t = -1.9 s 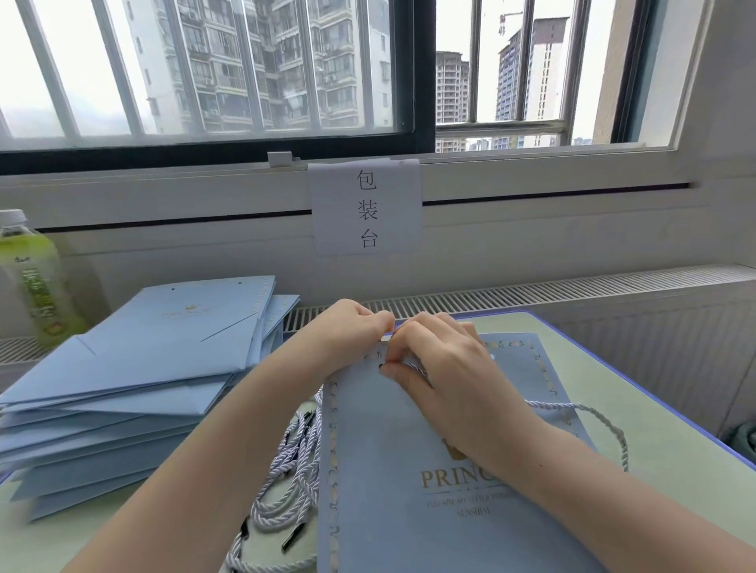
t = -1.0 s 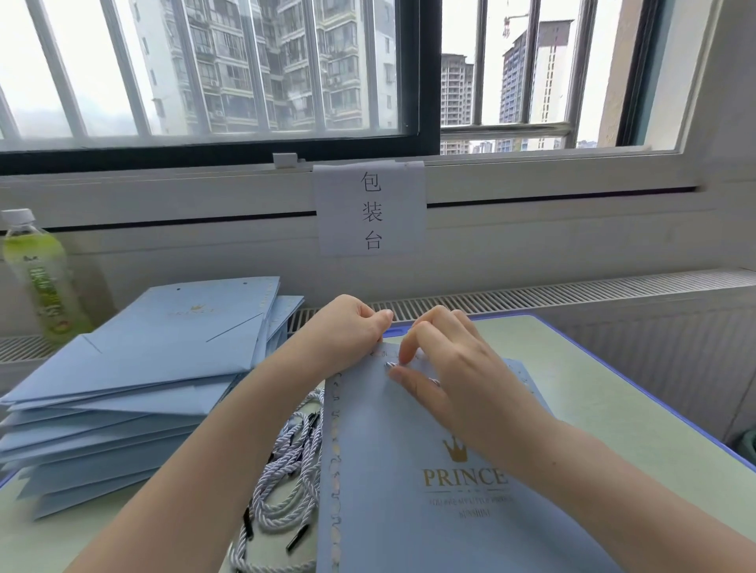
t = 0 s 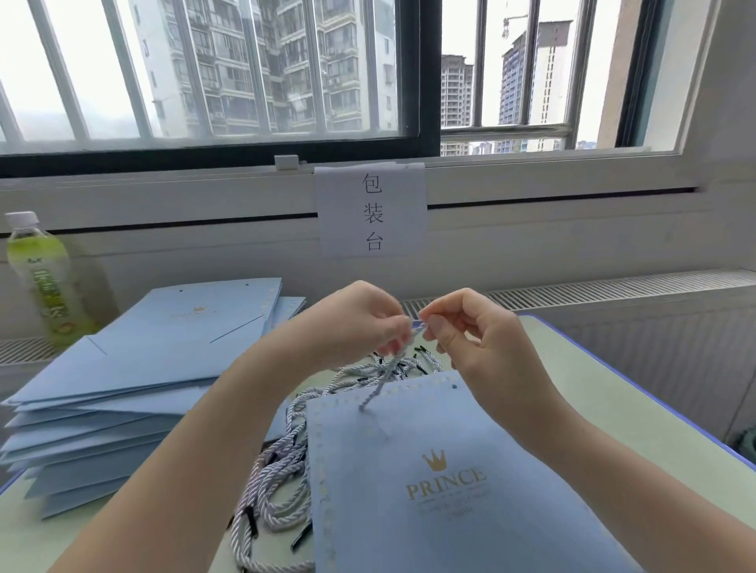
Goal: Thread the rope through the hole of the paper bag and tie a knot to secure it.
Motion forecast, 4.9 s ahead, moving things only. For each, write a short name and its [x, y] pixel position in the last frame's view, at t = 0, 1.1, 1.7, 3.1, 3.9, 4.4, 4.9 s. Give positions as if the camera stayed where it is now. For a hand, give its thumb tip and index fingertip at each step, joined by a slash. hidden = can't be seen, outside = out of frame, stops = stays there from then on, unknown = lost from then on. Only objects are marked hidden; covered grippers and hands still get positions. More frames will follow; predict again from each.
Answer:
light blue paper bag: [455, 514] [421, 529] [422, 536] [425, 534] [422, 537] [416, 541] [410, 536]
twisted silver rope with black tips: [411, 333] [431, 393] [439, 433] [430, 443] [433, 447] [432, 452] [425, 447]
left hand: [404, 320]/[401, 347] [410, 386]/[396, 380] [398, 377]/[400, 385] [410, 365]/[401, 381] [409, 344]/[396, 366] [390, 336]/[374, 348] [401, 320]/[375, 346]
right hand: [424, 316]/[417, 321] [472, 288]/[458, 291] [422, 353]/[422, 363] [408, 380]/[406, 380] [399, 366]/[400, 372] [390, 367]/[403, 360] [398, 366]/[395, 356]

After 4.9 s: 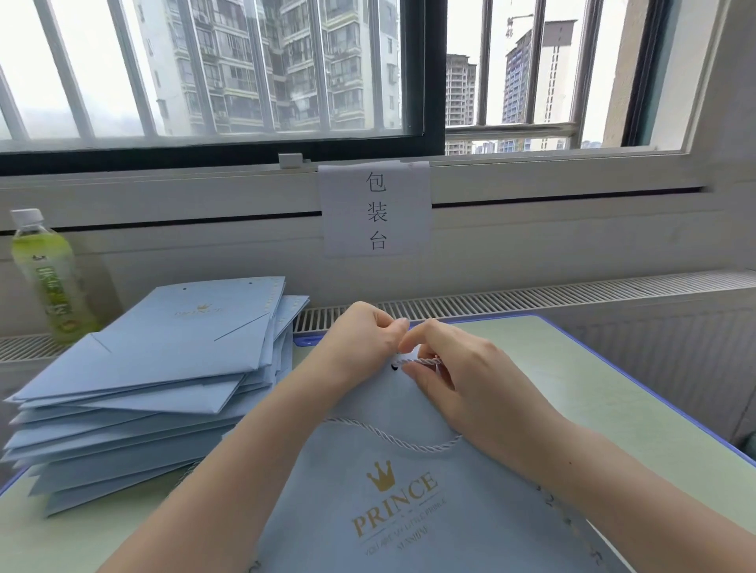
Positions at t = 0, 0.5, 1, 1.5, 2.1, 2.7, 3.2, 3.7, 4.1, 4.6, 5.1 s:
light blue paper bag: [416, 538] [421, 541] [418, 546] [427, 529] [448, 357] [430, 272] [415, 261] [443, 251] [483, 289] [461, 275] [452, 304]
twisted silver rope with black tips: [431, 448] [431, 459] [425, 476] [433, 348] [469, 256] [455, 173] [405, 166] [382, 170] [459, 240] [415, 206] [430, 290]
left hand: [407, 319]/[381, 345] [406, 336]/[398, 362] [421, 334]/[380, 355] [408, 295]/[363, 317] [367, 276]/[338, 220] [353, 284]/[363, 281] [355, 299]/[361, 281] [390, 340]/[396, 324] [401, 349]/[396, 325] [297, 269]/[302, 224] [448, 330]/[439, 282]
right hand: [404, 366]/[401, 355] [406, 369]/[402, 366] [394, 366]/[393, 357] [445, 293]/[441, 293] [526, 267]/[513, 270] [539, 248]/[489, 259] [473, 295]/[455, 290] [479, 315]/[465, 302] [521, 321]/[520, 325] [543, 304]/[525, 303] [535, 314]/[510, 314]

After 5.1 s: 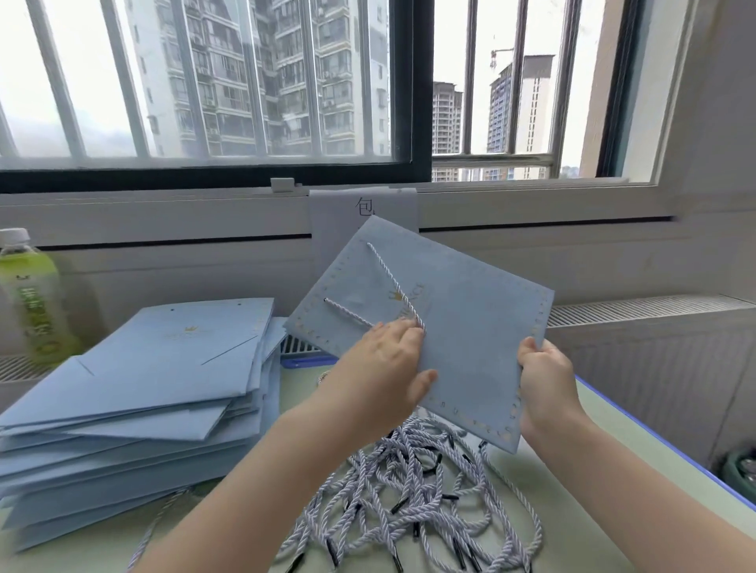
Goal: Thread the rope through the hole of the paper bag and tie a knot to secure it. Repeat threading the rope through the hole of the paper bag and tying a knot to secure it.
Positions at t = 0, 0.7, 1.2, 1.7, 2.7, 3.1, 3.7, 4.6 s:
light blue paper bag: [437, 328] [458, 299] [495, 333] [479, 346] stops
twisted silver rope with black tips: [416, 317] [443, 277] [473, 319] [460, 336] [452, 339] stops
light blue paper bag: [156, 356] [156, 356] [156, 356] [156, 356] [156, 362] [176, 355] [433, 421] [488, 560]
left hand: [433, 355]/[425, 307] [387, 331]/[368, 299] [384, 382]/[373, 381] [386, 388]/[376, 393] [266, 384]/[214, 372] [307, 324]/[265, 354] [271, 339]/[248, 318] [385, 423]/[377, 435]
right hand: [516, 338]/[492, 339] [503, 358]/[499, 330] [530, 357]/[521, 350] [507, 381]/[501, 371] [380, 398]/[365, 400] [413, 362]/[388, 368] [482, 334]/[461, 344] [355, 412]/[322, 408]

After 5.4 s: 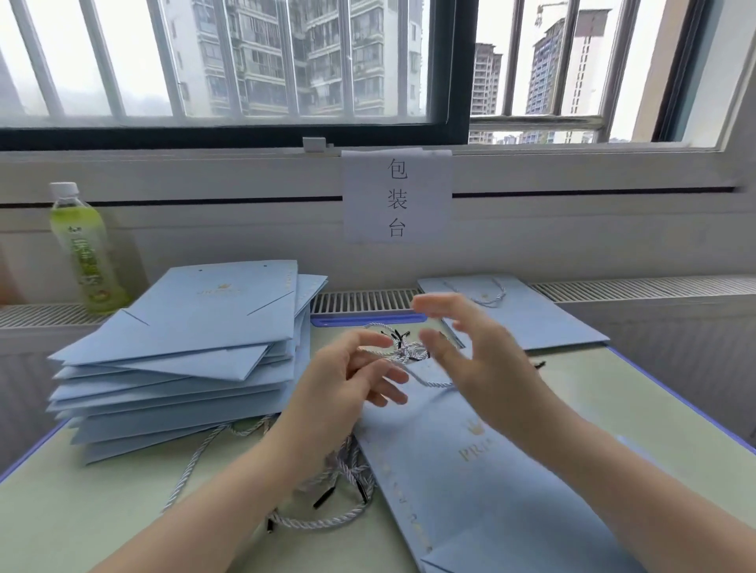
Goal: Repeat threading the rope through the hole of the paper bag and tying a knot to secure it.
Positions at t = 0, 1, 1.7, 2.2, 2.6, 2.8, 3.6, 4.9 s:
light blue paper bag: [508, 496] [507, 473] [511, 471] [510, 474] [508, 483] [507, 483] [521, 479] [521, 479]
twisted silver rope with black tips: [435, 384] [526, 401] [522, 378] [534, 387] [538, 396] [535, 393] [449, 319] [415, 471]
left hand: [382, 358]/[399, 347] [390, 363]/[378, 359] [381, 351]/[389, 357] [386, 348]/[369, 366] [391, 348]/[383, 375] [394, 341]/[390, 372] [389, 337]/[383, 330] [383, 342]/[397, 332]
right hand: [419, 332]/[408, 302] [400, 374]/[383, 377] [410, 367]/[395, 363] [400, 359]/[399, 355] [405, 360]/[387, 359] [397, 359]/[388, 349] [473, 286]/[466, 286] [413, 356]/[404, 350]

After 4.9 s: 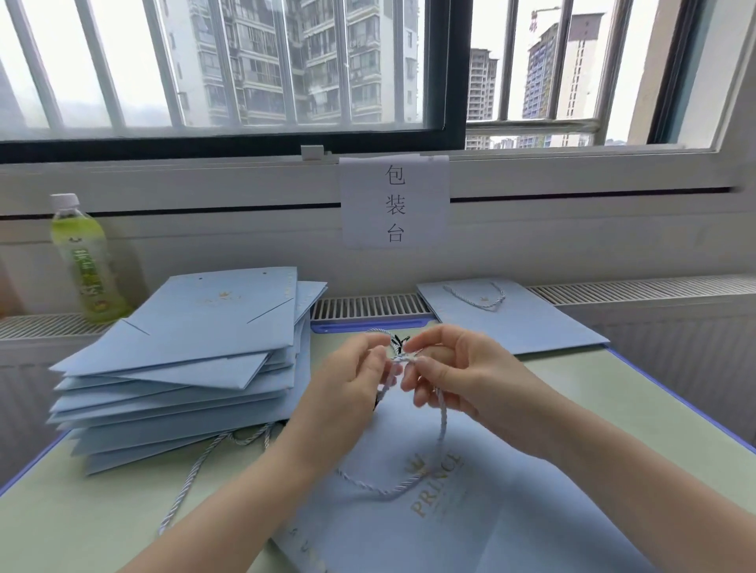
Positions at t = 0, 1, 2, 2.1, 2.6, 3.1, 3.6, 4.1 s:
light blue paper bag: [478, 502] [480, 508] [481, 517] [482, 518] [480, 523] [480, 524] [480, 530] [483, 531]
twisted silver rope with black tips: [416, 477] [409, 468] [410, 472] [408, 470] [406, 490] [407, 498] [402, 511] [404, 516]
left hand: [382, 348]/[397, 338] [396, 372]/[399, 376] [377, 390]/[392, 391] [386, 375]/[394, 379] [380, 382]/[387, 396] [384, 374]/[386, 390] [349, 372]/[353, 391] [366, 360]/[359, 396]
right hand: [412, 361]/[403, 356] [398, 388]/[392, 387] [395, 379]/[416, 392] [394, 380]/[422, 393] [388, 384]/[399, 393] [424, 400]/[415, 389] [386, 388]/[389, 391] [385, 391]/[384, 387]

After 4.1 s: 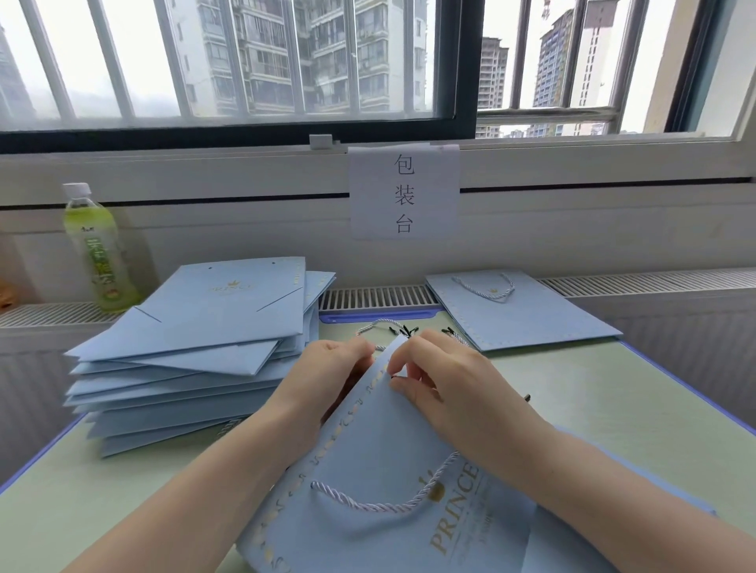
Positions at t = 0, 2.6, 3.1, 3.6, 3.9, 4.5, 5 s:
light blue paper bag: [494, 517] [501, 338] [516, 436] [511, 461] stops
twisted silver rope with black tips: [413, 502] [408, 296] hidden hidden hidden hidden hidden
twisted silver rope with black tips: hidden [401, 411] [356, 329] [419, 376] [485, 284] [402, 435] [454, 419]
left hand: [376, 348]/[369, 383] [398, 396]/[397, 383] [337, 293]/[343, 307] [404, 333]/[414, 324] [384, 324]/[397, 319] [410, 347]/[403, 336] [404, 361]/[395, 338]
right hand: [395, 379]/[394, 375] [506, 294]/[487, 312] [541, 335]/[552, 351] [405, 351]/[402, 370] [516, 281]/[500, 287] [391, 361]/[391, 353] [433, 330]/[416, 337]

